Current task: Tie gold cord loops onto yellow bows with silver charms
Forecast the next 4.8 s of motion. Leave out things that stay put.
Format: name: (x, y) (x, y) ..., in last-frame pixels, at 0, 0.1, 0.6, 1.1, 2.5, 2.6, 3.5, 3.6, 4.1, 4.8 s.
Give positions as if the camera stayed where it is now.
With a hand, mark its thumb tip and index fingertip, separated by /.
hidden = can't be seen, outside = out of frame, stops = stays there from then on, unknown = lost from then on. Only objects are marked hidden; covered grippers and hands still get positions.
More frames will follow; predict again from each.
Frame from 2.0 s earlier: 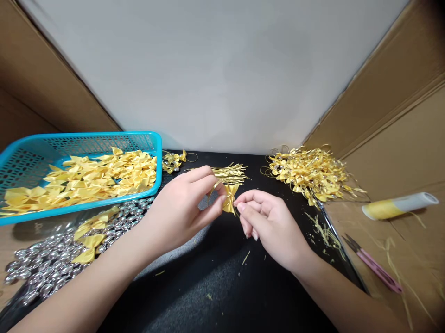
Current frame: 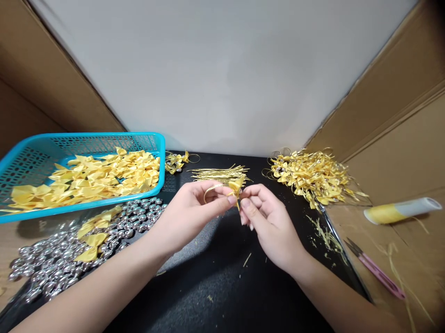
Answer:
yellow bow with gold loop and silver charm: (236, 189) (232, 187) (237, 192) (234, 194) (237, 200) (237, 199) (238, 201) (237, 201) (243, 207) (255, 236)
needle with gold thread: hidden (236, 201) hidden hidden (253, 193) (254, 192) (275, 187) (276, 186) (269, 201) (271, 198)
left hand: (234, 199)/(235, 203) (233, 196)/(230, 202) (239, 199)/(232, 206) (236, 201)/(231, 205) (236, 202)/(229, 210) (237, 202)/(229, 209) (238, 204)/(231, 212) (237, 204)/(230, 212) (241, 210)/(241, 211) (259, 245)/(256, 240)
right hand: (243, 199)/(241, 204) (243, 199)/(243, 204) (244, 196)/(241, 203) (242, 199)/(239, 198) (278, 174)/(281, 177) (271, 181)/(277, 181) (329, 165)/(344, 161) (333, 164)/(347, 158) (300, 171)/(308, 170) (299, 164)/(306, 162)

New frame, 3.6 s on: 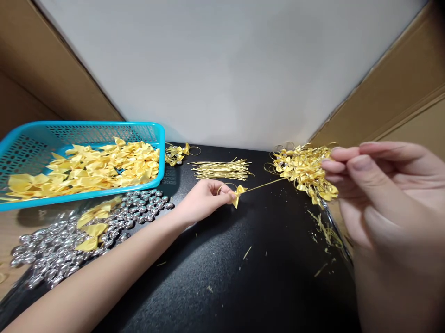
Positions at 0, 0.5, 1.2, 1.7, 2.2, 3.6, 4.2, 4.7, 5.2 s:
yellow bow with gold loop and silver charm: (238, 194) (244, 201) (256, 230) (252, 219) (253, 221) (251, 208) (243, 204) stops
needle with gold thread: (281, 179) (273, 194) (275, 191) (278, 189) (278, 190) hidden (319, 199) (281, 192) (282, 196)
left hand: (239, 198)/(231, 205) (242, 204)/(242, 205) (260, 238)/(257, 233) (253, 225)/(252, 223) (255, 223)/(252, 225) (252, 219)/(253, 210) (244, 208)/(244, 208) (240, 206)/(244, 208) (235, 211)/(238, 209)
right hand: (345, 156)/(363, 149) (308, 163)/(317, 161) (307, 156)/(315, 154) (324, 152)/(329, 147) (319, 153)/(325, 151) unknown

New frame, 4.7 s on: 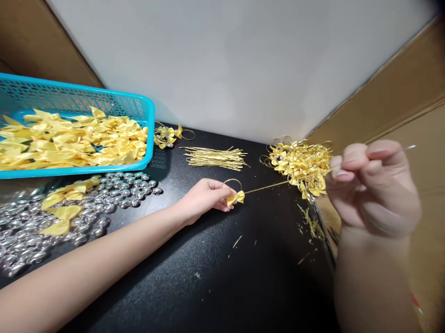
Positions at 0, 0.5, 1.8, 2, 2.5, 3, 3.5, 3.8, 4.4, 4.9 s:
yellow bow with gold loop and silver charm: (236, 198) (235, 198) (227, 180) (240, 192) (244, 194) (235, 197) (234, 202) (230, 198) (248, 190) (246, 189)
needle with gold thread: (284, 183) (287, 187) (241, 182) hidden hidden hidden hidden hidden (254, 180) (256, 177)
left hand: (234, 196)/(238, 198) (227, 201)/(231, 199) (233, 161)/(238, 165) (248, 184)/(245, 194) (240, 184)/(239, 198) (236, 184)/(239, 199) (236, 187)/(237, 199) (236, 185)/(241, 194) (237, 179)/(237, 173) (263, 182)/(261, 181)
right hand: (363, 168)/(378, 158) (358, 169)/(366, 163) (245, 196)/(246, 189) (246, 186)/(246, 181) (246, 180)/(244, 180) (236, 183)/(228, 175) (242, 183)/(239, 188) (249, 187)/(249, 192) (263, 181)/(260, 186) (263, 177)/(259, 181)

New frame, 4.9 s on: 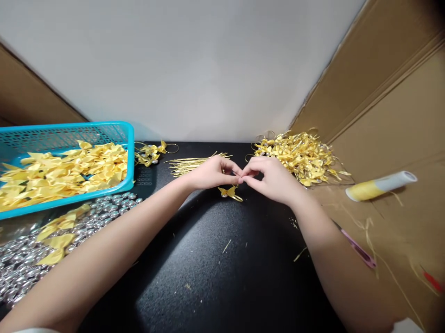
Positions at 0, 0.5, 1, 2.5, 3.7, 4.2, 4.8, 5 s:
yellow bow with gold loop and silver charm: (229, 192) (230, 192) (230, 191) (227, 205) (212, 214) (209, 213) (214, 218) (214, 219)
needle with gold thread: (237, 179) (240, 176) (243, 175) (240, 187) (215, 192) (209, 185) (217, 184) (217, 183)
left hand: (244, 183)/(244, 182) (238, 185)/(238, 178) (236, 186)/(243, 183) (223, 200)/(229, 198) (204, 203)/(204, 201) (216, 201)/(217, 202) (217, 208)/(212, 210) (217, 210)/(210, 210)
right hand: (244, 177)/(241, 182) (251, 173)/(248, 178) (253, 172)/(250, 177) (251, 178)/(247, 183) (215, 179)/(225, 181) (212, 177)/(218, 177) (220, 170)/(227, 172) (217, 168)/(226, 168)

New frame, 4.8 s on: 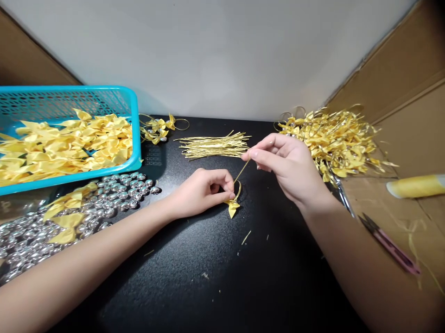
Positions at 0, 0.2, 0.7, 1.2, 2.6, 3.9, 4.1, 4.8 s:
yellow bow with gold loop and silver charm: (232, 206) (232, 208) (232, 211) (233, 215) (239, 226) (244, 216) stops
pink thread snips: (389, 244) (389, 244) (389, 244) (389, 244) (389, 244) (382, 238) (382, 234) (261, 220)
needle with gold thread: (243, 169) (243, 167) (243, 169) (246, 169) (253, 170) (249, 170) stops
left hand: (236, 195)/(229, 198) (236, 197)/(228, 197) (234, 200)/(240, 175) (235, 204)/(243, 182) (239, 216)/(226, 204) (241, 219)/(248, 212) stops
right hand: (246, 151)/(255, 154) (244, 148)/(252, 149) (250, 140)/(256, 143) (254, 137)/(259, 140) (267, 131)/(272, 132) (374, 242)/(385, 249) (389, 238)/(387, 244) (263, 222)/(269, 226)

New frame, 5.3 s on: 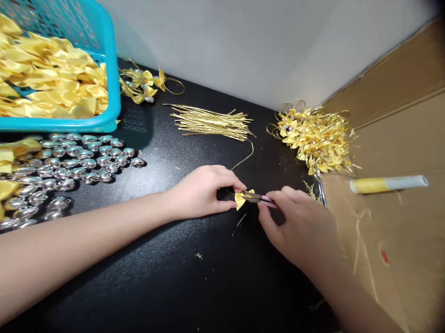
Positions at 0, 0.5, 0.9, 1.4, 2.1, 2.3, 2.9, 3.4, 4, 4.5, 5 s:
yellow bow with gold loop and silver charm: (243, 198) (243, 199) (244, 199) (244, 198) (244, 198) (244, 199) (246, 197) (246, 198) (244, 200) (257, 200) (258, 202)
pink thread snips: (261, 199) (260, 197) (260, 196) (259, 195) (258, 194) (259, 195) (287, 188) (285, 180) stops
left hand: (239, 202)/(244, 196) (238, 202)/(245, 196) (236, 202)/(244, 196) (237, 201)/(245, 196) (237, 200)/(245, 196) (238, 200)/(244, 195) (238, 193)/(244, 190) (230, 180)/(224, 172) (240, 198)/(233, 197) (251, 203)/(252, 187) (256, 203)/(256, 187)
right hand: (264, 202)/(269, 208) (261, 199)/(268, 207) (260, 198)/(269, 208) (261, 199)/(270, 208) (260, 196)/(272, 207) (262, 195)/(272, 207) (286, 191)/(288, 194) (284, 183)/(284, 178) (250, 208)/(251, 203) (266, 198)/(257, 200) (267, 197)/(261, 204)

